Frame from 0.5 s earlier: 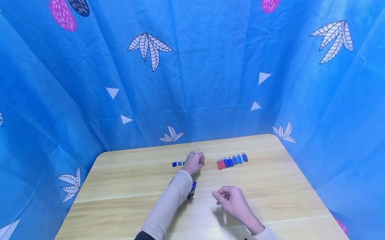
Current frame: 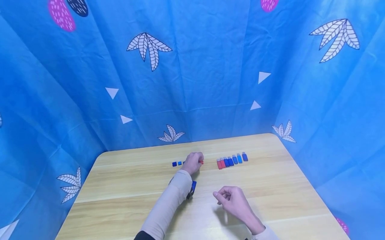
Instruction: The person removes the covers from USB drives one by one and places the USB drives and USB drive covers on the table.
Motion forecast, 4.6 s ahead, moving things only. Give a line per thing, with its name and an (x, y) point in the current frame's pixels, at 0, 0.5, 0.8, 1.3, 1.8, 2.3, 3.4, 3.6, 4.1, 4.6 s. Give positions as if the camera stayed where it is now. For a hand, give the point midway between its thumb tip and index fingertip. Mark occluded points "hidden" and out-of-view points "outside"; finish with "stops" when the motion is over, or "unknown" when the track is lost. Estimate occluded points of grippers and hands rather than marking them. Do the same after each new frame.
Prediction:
dark blue USB drive: (193, 187) (193, 187) (193, 187) (193, 187) (193, 187) (192, 189) (192, 186) (192, 185) (193, 178) (192, 183)
dark blue USB drive cover: (194, 183) (194, 183) (194, 183) (194, 183) (194, 183) (193, 183) (193, 181) (192, 180) (192, 174) (191, 179)
left hand: (199, 164) (198, 163) (192, 158) (175, 172) (172, 188) (174, 194) (176, 193) (177, 193) (182, 185) (188, 179)
right hand: (212, 198) (212, 197) (213, 194) (207, 186) (198, 182) (191, 187) (189, 189) (189, 187) (192, 183) (190, 187)

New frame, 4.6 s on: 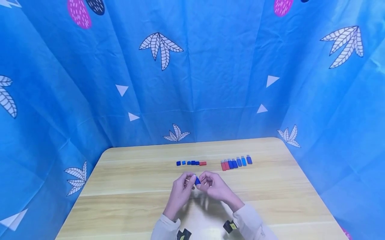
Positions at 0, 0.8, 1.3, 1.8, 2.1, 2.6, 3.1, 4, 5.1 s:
dark blue USB drive: (198, 182) (199, 184) (199, 182) (214, 176) (212, 168) (221, 156) (220, 162) (219, 166) (219, 167)
dark blue USB drive cover: (196, 178) hidden hidden hidden hidden (178, 165) (177, 169) (180, 172) (182, 176)
right hand: (195, 186) (197, 193) (198, 191) (212, 185) (211, 174) (220, 161) (219, 168) (218, 173) (218, 172)

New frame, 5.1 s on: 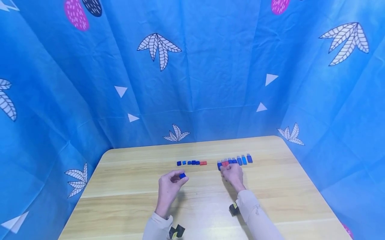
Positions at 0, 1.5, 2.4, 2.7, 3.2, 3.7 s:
dark blue USB drive cover: (182, 175) (197, 173) (210, 160) stops
left hand: (184, 176) (196, 176) (210, 162) stops
right hand: (219, 171) (217, 174) (223, 177) stops

